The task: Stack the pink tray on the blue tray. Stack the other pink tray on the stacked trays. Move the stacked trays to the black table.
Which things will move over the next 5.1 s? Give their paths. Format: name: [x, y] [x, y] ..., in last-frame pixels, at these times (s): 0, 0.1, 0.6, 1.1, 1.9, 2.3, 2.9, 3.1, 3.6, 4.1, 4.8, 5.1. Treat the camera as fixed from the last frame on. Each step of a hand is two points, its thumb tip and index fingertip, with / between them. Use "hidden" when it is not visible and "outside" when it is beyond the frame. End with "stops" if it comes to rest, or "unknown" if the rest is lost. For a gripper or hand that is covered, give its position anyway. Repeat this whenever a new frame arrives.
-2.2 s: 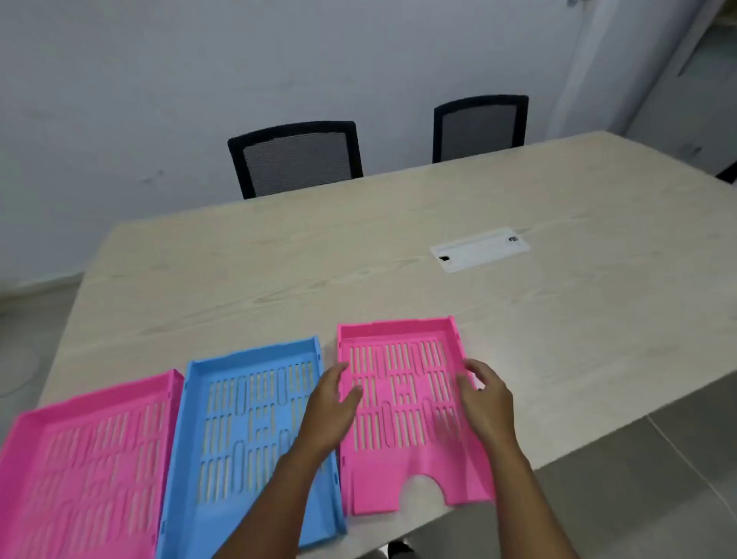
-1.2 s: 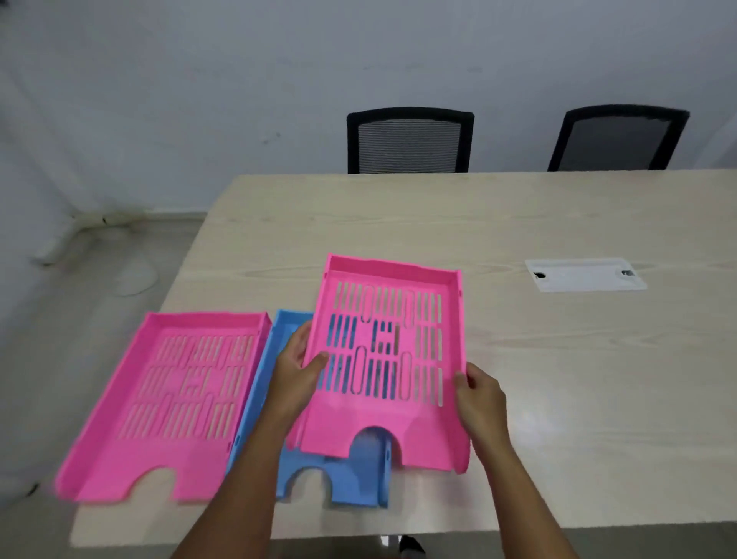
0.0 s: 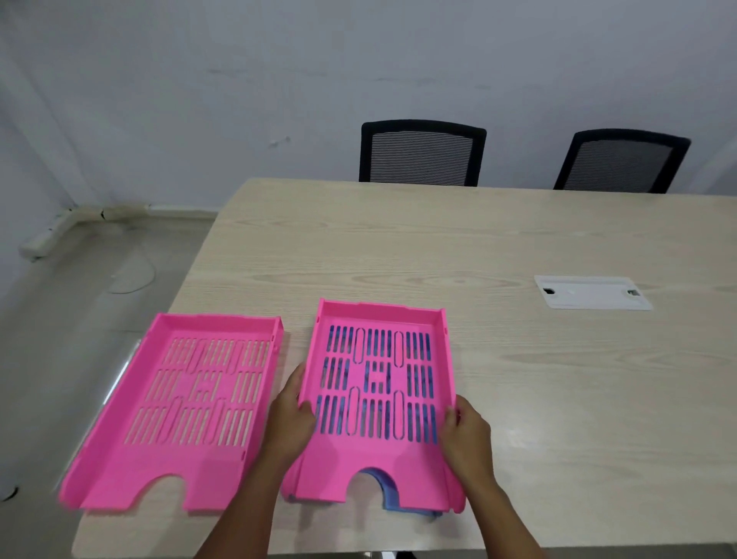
blue plastic tray: [389, 490] [389, 490] [389, 490] [389, 490] [389, 490] [389, 490] [389, 490] [389, 490] [399, 466] [164, 538] outside outside
pink plastic tray: [193, 403] [193, 403] [193, 403] [193, 403] [189, 414] [248, 340] [388, 377] [384, 377] [375, 381] [145, 448] outside outside
left hand: [306, 405]/[303, 361] [302, 403]/[299, 359] [316, 400]/[314, 361] [228, 388]/[225, 364] [88, 460]/[105, 454] [144, 364]/[147, 330] [312, 380]/[322, 353] [307, 381]/[314, 357] [314, 379]/[313, 370] [26, 524]/[52, 496] outside outside
right hand: [454, 409]/[439, 413] [448, 410]/[435, 415] [459, 399]/[446, 392] [350, 377]/[356, 355] [252, 407]/[246, 391] [326, 339]/[328, 316] [468, 379]/[458, 364] [463, 377]/[457, 368] [440, 357]/[425, 366] [212, 384]/[203, 407] outside outside

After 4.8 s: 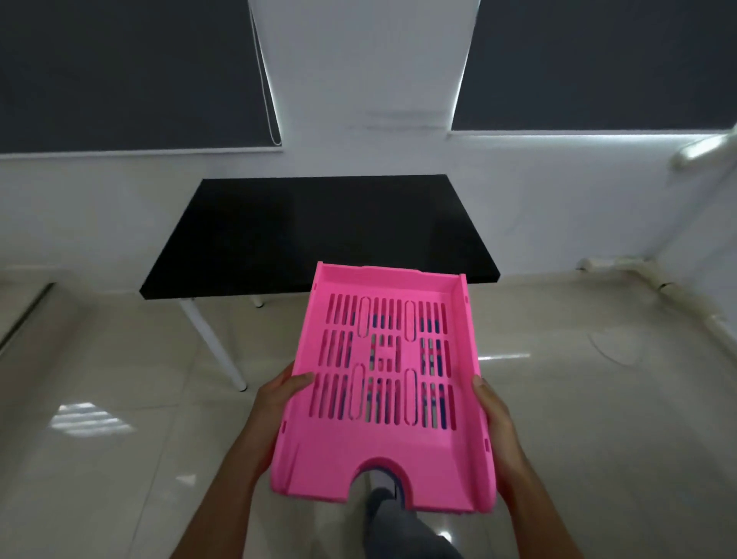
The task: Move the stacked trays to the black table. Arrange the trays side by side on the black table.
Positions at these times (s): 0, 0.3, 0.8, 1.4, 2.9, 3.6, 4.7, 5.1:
pink plastic tray: hidden hidden hidden hidden hidden [328, 243] [239, 255] [246, 258]
blue plastic tray: [397, 482] [381, 377] [363, 307] [345, 268] [324, 212] stops
pink plastic tray: [385, 378] [365, 275] [346, 218] [327, 195] [424, 221] stops
left hand: [320, 382]/[324, 371] [315, 268]/[319, 270] [312, 204]/[313, 209] [293, 179]/[288, 176] [402, 188]/[396, 186] [300, 184]/[284, 181] [174, 219]/[183, 216] [185, 218]/[183, 212]
right hand: [466, 380]/[442, 379] [423, 258]/[410, 274] [388, 195]/[379, 211] [361, 174]/[362, 170] [464, 199]/[459, 201] [369, 190]/[370, 188] [253, 199]/[247, 198] [272, 198]/[267, 201]

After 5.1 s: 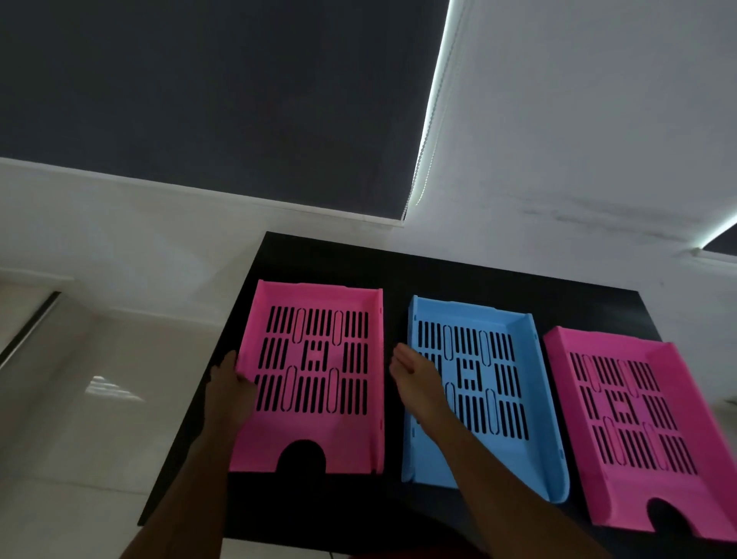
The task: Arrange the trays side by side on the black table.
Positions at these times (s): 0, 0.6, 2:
blue plastic tray: [474, 392] [474, 392] [484, 368]
left hand: [239, 379]/[236, 352] [423, 396]/[395, 352] [426, 370]/[416, 335]
right hand: [397, 367]/[386, 370] [566, 418]/[598, 422] [545, 391]/[555, 361]

